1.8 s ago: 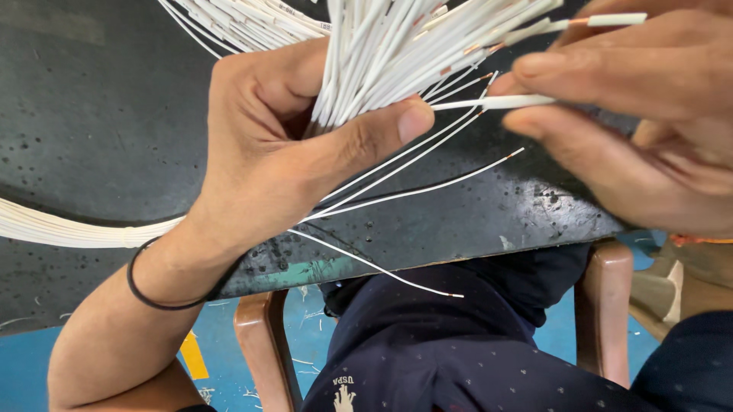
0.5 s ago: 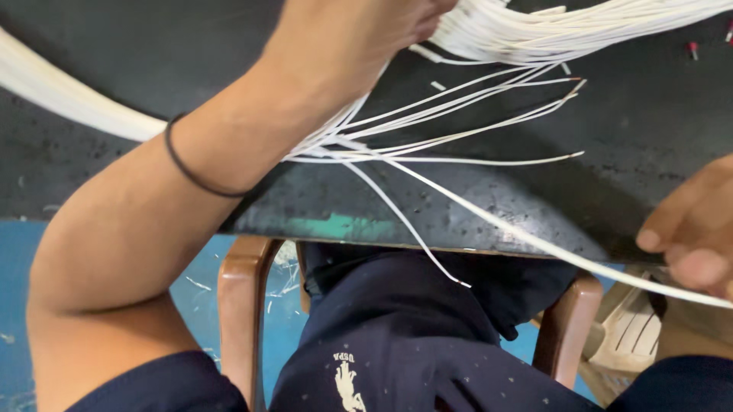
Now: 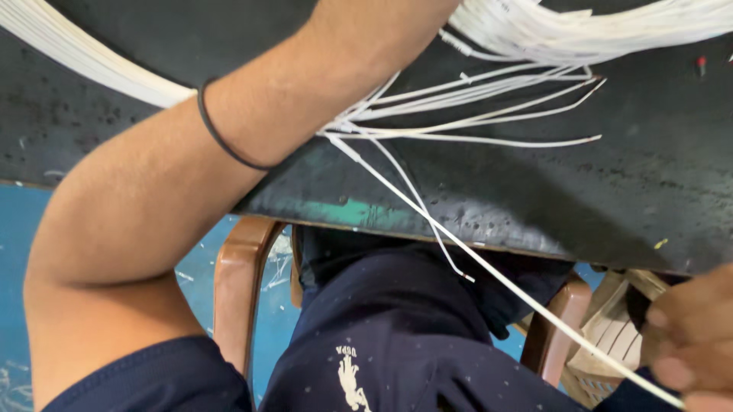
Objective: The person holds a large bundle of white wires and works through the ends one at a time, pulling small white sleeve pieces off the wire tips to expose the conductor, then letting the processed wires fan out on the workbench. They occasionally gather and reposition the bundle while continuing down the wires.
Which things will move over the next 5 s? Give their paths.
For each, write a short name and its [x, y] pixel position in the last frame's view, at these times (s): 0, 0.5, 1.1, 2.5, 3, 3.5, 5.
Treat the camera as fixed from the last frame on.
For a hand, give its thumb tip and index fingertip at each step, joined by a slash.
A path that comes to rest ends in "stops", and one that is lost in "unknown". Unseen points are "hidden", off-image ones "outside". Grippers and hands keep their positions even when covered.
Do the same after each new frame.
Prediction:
large bundle of white wires: [284, 102] [190, 98] outside [225, 105] outside outside [597, 27]
single white wire: [504, 280] [564, 119] hidden hidden hidden hidden hidden
small white sleeve: hidden hidden hidden hidden hidden [689, 122] [731, 71]
right hand: [662, 368]/[653, 350] [691, 128]/[676, 136] [691, 79]/[692, 72] unknown

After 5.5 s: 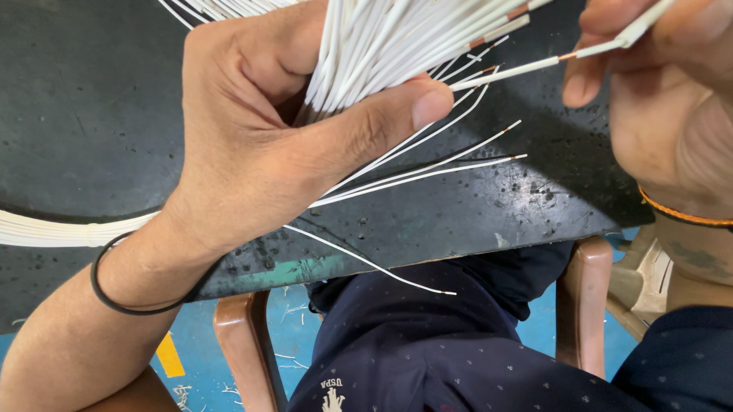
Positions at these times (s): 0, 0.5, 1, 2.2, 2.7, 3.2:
large bundle of white wires: [378, 57] [374, 62] [378, 61] [236, 211] [161, 232] [68, 257]
single white wire: [515, 71] [515, 74] [495, 78] [479, 188] [457, 315] [438, 164]
small white sleeve: [645, 23] [608, 54] [576, 57] hidden [284, 215] hidden
left hand: [428, 100]/[414, 73] [419, 108]/[420, 75] [427, 94]/[402, 94] [301, 40]/[298, 75] unknown
right hand: [618, 70]/[617, 54] [609, 83]/[607, 59] [589, 87]/[589, 54] [583, 208]/[600, 185] [586, 400]/[606, 402] [550, 153]/[560, 134]

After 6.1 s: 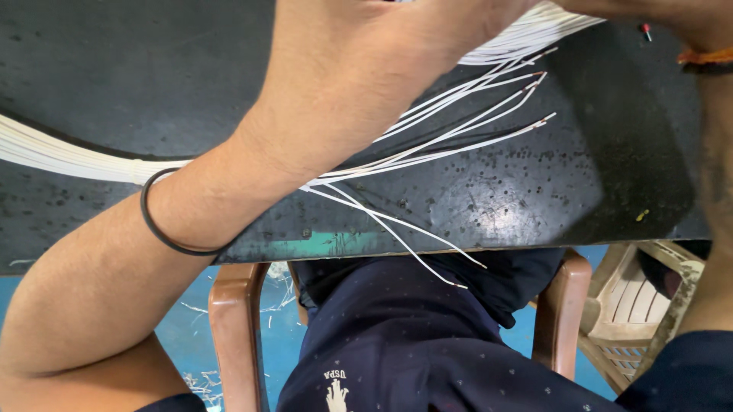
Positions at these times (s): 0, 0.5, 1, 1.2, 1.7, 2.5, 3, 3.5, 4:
large bundle of white wires: [137, 172] outside outside [441, 3] [510, 38] [506, 46] [508, 43] [516, 48] [509, 36]
single white wire: hidden hidden hidden hidden [618, 55] [615, 67] [618, 65] [568, 86] [624, 63]
small white sleeve: hidden [579, 104] [603, 118] [617, 83] [667, 50] [650, 52] [670, 61] [595, 90] [570, 75]
left hand: outside/[489, 6] outside/[487, 18] outside/[472, 49] [501, 12]/[492, 45] [557, 73]/[543, 44] [542, 87]/[539, 47] [551, 83]/[548, 42] [554, 88]/[537, 68] [537, 72]/[513, 87]

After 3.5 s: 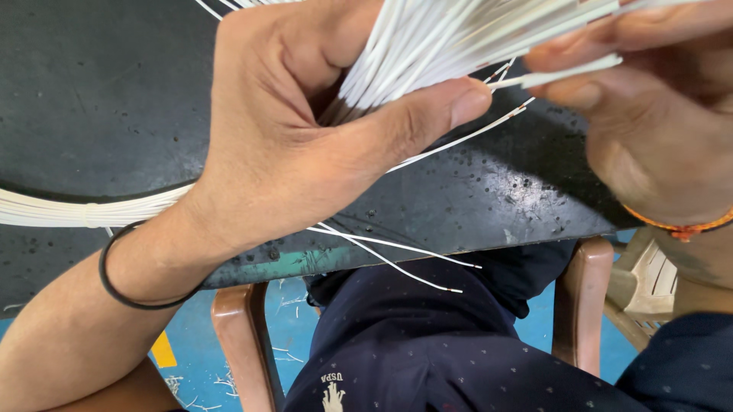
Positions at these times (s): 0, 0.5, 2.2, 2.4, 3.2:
large bundle of white wires: [412, 59] [400, 47] hidden [81, 241] [390, 63]
single white wire: [506, 84] [554, 58] [444, 244] [460, 148] hidden
small white sleeve: [555, 76] [505, 72] hidden hidden hidden
left hand: [463, 103]/[445, 78] [440, 86]/[422, 104] unknown
right hand: [578, 79]/[618, 41] [546, 108]/[571, 31] [570, 309]/[565, 309] [568, 139]/[577, 133] [533, 39]/[534, 14]

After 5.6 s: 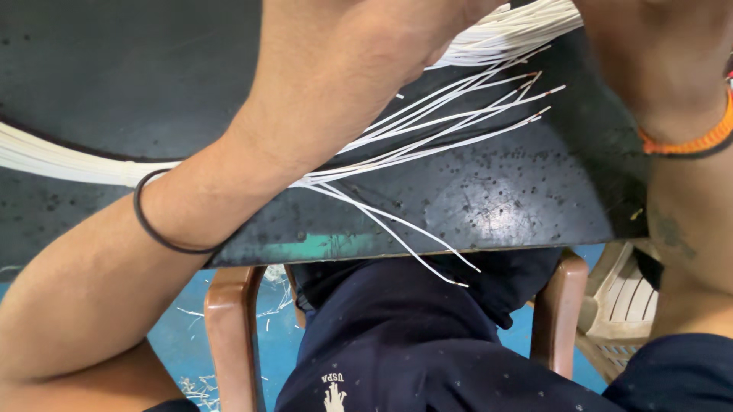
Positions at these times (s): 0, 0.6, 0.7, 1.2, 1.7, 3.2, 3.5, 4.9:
large bundle of white wires: [132, 174] [211, 123] [219, 123] outside outside outside outside [488, 0]
single white wire: hidden hidden hidden hidden hidden [625, 24] [621, 29] [631, 38]
small white sleeve: hidden [601, 36] [602, 43] [623, 43] [653, 53] [686, 51] [674, 66] [575, 44]
left hand: outside/[465, 13] outside/[449, 27] outside/[452, 28] outside/[468, 16] outside/[477, 10] [514, 35]/[503, 39] [515, 36]/[500, 45] [545, 10]/[526, 45]

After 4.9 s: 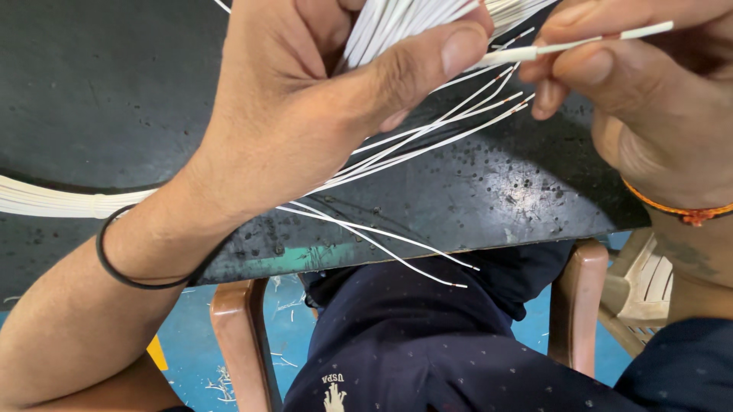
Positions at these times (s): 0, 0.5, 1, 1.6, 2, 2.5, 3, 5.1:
large bundle of white wires: [389, 29] hidden hidden outside outside outside outside [274, 11]
single white wire: [567, 46] [466, 191] [451, 246] hidden hidden hidden hidden hidden
right hand: [581, 79]/[563, 60] [578, 229]/[576, 210] [544, 305]/[536, 284] [569, 18]/outside [415, 19]/outside [439, 3]/outside outside unknown

